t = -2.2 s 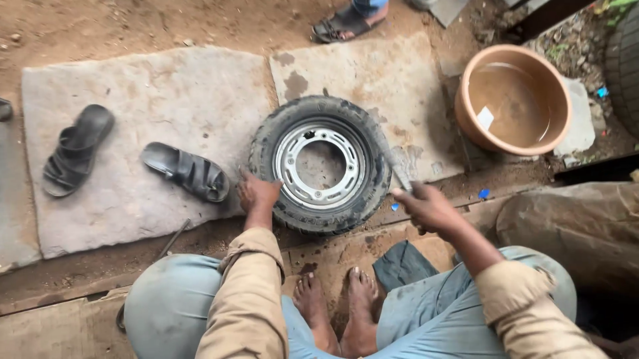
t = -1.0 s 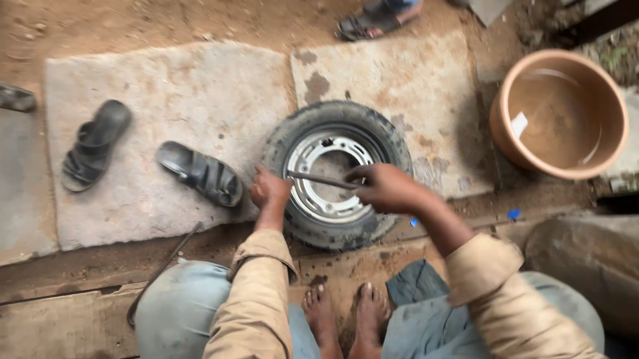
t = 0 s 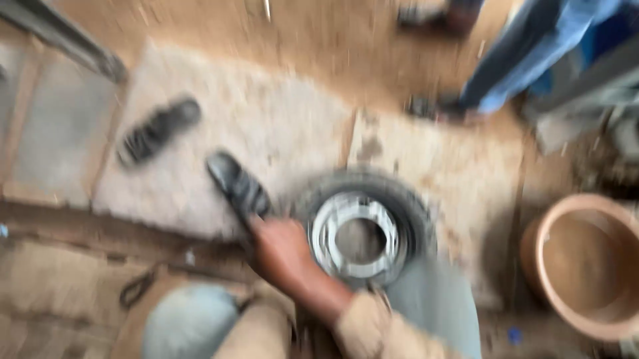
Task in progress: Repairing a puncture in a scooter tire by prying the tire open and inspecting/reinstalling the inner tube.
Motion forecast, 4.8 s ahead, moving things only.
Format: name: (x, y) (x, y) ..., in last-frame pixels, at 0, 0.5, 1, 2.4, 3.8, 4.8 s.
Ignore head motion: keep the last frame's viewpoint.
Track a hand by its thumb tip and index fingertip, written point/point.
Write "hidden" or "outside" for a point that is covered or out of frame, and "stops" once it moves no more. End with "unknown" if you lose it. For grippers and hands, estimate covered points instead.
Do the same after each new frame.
scooter tire on silver rim: (359, 237) (349, 261) (357, 281) (355, 287) (353, 271) (354, 268)
steel tire lever with socket end: (250, 227) (279, 220) (293, 207) (378, 272) outside (400, 284)
left hand: (301, 199)/(296, 184) (251, 248)/(255, 255) (266, 266)/(267, 279) (277, 251)/(270, 267) (282, 243)/(282, 260) (285, 238)/(284, 256)
right hand: (250, 240)/(253, 234) (214, 212)/(229, 211) (272, 156)/(278, 173) (423, 234)/(408, 244) outside (399, 281)/(430, 282)

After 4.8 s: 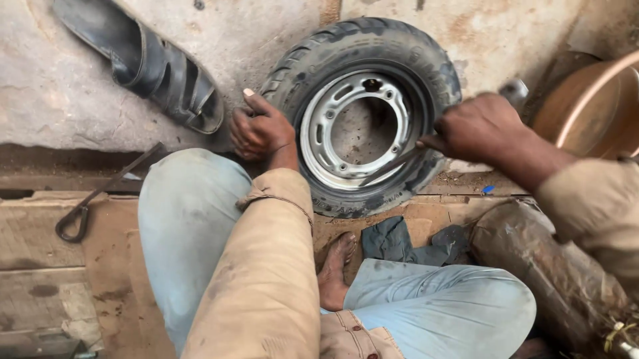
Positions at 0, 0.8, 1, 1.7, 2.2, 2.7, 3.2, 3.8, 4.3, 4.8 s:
scooter tire on silver rim: (359, 122) (360, 123) (362, 129) (354, 159) (356, 164) (367, 103) (355, 101) (356, 98) (355, 109) (365, 94)
steel tire lever with socket end: (424, 148) (409, 191) (413, 225) (393, 241) (402, 255) (431, 193) (347, 245) (327, 241) (362, 223) (422, 166)
left hand: (247, 88)/(252, 110) (249, 90)/(254, 110) (252, 89)/(254, 108) (317, 82)/(278, 75) (343, 119)/(349, 63) (356, 45)/outside (327, 17)/outside (325, 17)/outside (308, 13)/(263, 14) outside/(249, 10)
right hand: (425, 146)/(467, 146) (436, 193)/(443, 200) (436, 243)/(434, 225) (404, 250)/(404, 248) (418, 267)/(413, 260) (448, 198)/(459, 196) (345, 266)/(343, 262) (330, 271)/(340, 251) (373, 243)/(373, 240) (421, 186)/(436, 180)

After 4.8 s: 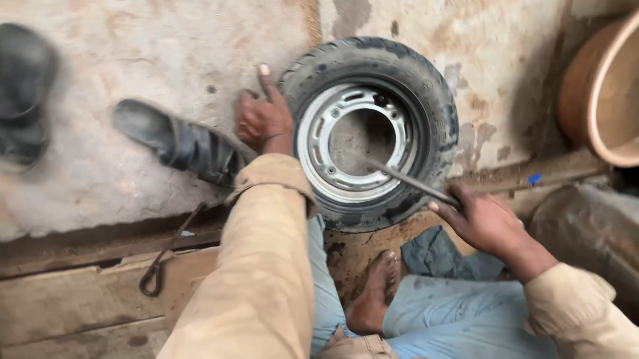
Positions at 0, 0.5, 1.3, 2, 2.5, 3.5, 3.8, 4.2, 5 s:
scooter tire on silver rim: (361, 137) (360, 139) (354, 138) (355, 133) (351, 143) (347, 137) (348, 137) (351, 136) (340, 136)
steel tire lever with socket end: (429, 190) (387, 197) (383, 173) (355, 265) (425, 196) (409, 207) (419, 258) (430, 234) (397, 122)
right hand: (430, 211)/(449, 202) (402, 198)/(418, 201) (386, 174)/(413, 172) (368, 298)/(373, 283) (424, 198)/(446, 187) (417, 220)/(425, 220) (434, 291)/(435, 267) (442, 248)/(446, 235) (404, 125)/(426, 118)

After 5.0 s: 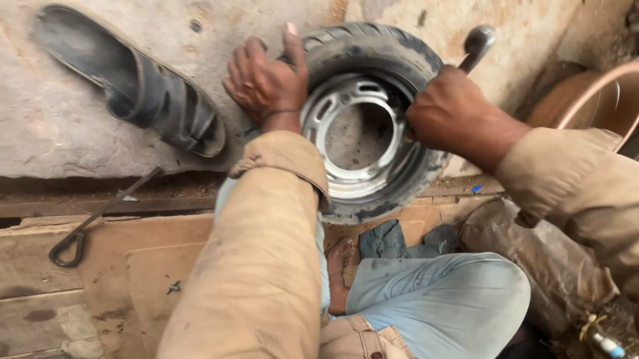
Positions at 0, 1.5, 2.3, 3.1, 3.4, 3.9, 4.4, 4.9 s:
scooter tire on silver rim: (353, 127) (334, 112) (380, 92) (375, 128) (370, 130) (371, 124) (374, 116) (390, 117)
steel tire lever with socket end: (417, 125) (457, 203) (345, 215) (410, 219) (438, 153) (402, 139) (429, 162) (420, 249)
left hand: (288, 31)/(260, 45) (285, 14)/(224, 10) (388, 54)/outside (296, 76)/(258, 93) (294, 97)/(263, 110) (299, 88)/(268, 104) (299, 80)/(269, 102) (316, 76)/(283, 93)
right hand: (424, 130)/(447, 128) (447, 202)/(467, 202) (345, 231)/(348, 221) (431, 249)/(420, 219) (465, 155)/(466, 146) (420, 130)/(441, 114) (447, 164)/(448, 163) (435, 279)/(423, 270)

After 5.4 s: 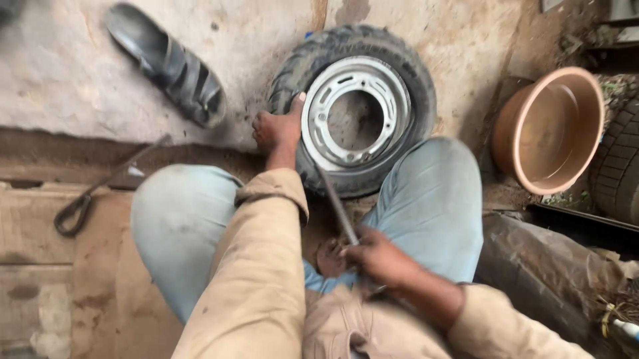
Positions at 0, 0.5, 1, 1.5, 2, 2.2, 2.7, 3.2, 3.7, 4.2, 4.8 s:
scooter tire on silver rim: (353, 114) (326, 153) (324, 151) (323, 153) (325, 152) (323, 154) (322, 150) (325, 147) (321, 149) (329, 141) (328, 147)
steel tire lever with socket end: (344, 224) (299, 219) (294, 231) (390, 234) (350, 168) (343, 169) (348, 188) (282, 233) (288, 236) (293, 239) (388, 204)
left hand: (301, 100)/(256, 112) (294, 108)/(257, 93) (298, 113)/(256, 93) (297, 117)/(256, 100) (297, 118)/(258, 107) (296, 121)/(257, 109) (299, 118)/(261, 109) (302, 109)/(264, 97) (298, 107)/(260, 101) (294, 101)/(255, 100) (299, 107)/(254, 100)
right hand: (341, 256)/(340, 250) (295, 240)/(289, 239) (301, 261)/(290, 263) (418, 244)/(402, 229) (363, 166)/(383, 167) (357, 169)/(378, 167) (371, 194)/(371, 201) (275, 285)/(284, 290) (247, 290)/(238, 275) (301, 291)/(301, 283) (394, 226)/(391, 203)

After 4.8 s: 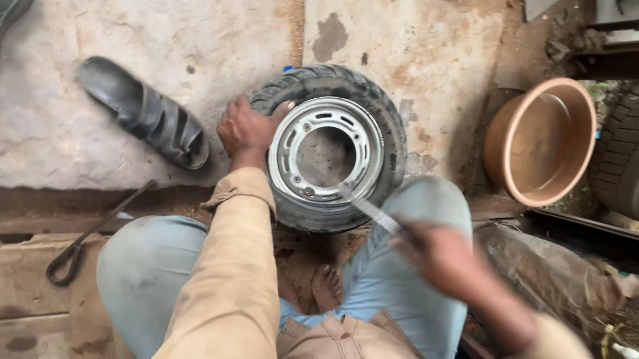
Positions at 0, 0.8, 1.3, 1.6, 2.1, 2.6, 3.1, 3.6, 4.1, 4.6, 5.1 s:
scooter tire on silver rim: (326, 150) (330, 157) (329, 152) (326, 148) (327, 147) (326, 147) (329, 152) (325, 167) (327, 154) (330, 144) (326, 144)
steel tire lever with socket end: (387, 222) (408, 159) (362, 154) (336, 133) (337, 150) (332, 146) (364, 202) (381, 274) (395, 265) (375, 254) (338, 274)
left hand: (293, 107)/(244, 98) (302, 115)/(253, 109) (298, 113)/(252, 110) (296, 112)/(248, 110) (294, 110)/(248, 109) (297, 110)/(247, 105) (297, 113)/(253, 110) (297, 119)/(255, 120) (294, 110)/(247, 101) (294, 104)/(240, 94) (290, 99)/(236, 97)
right hand: (393, 249)/(390, 220) (431, 157)/(436, 151) (356, 123)/(366, 118) (321, 69)/(324, 84) (326, 80)/(321, 105) (335, 89)/(323, 120) (350, 197)/(371, 216) (395, 320)/(396, 324) (423, 316)/(429, 293) (388, 280)/(393, 287) (319, 308)/(321, 321)

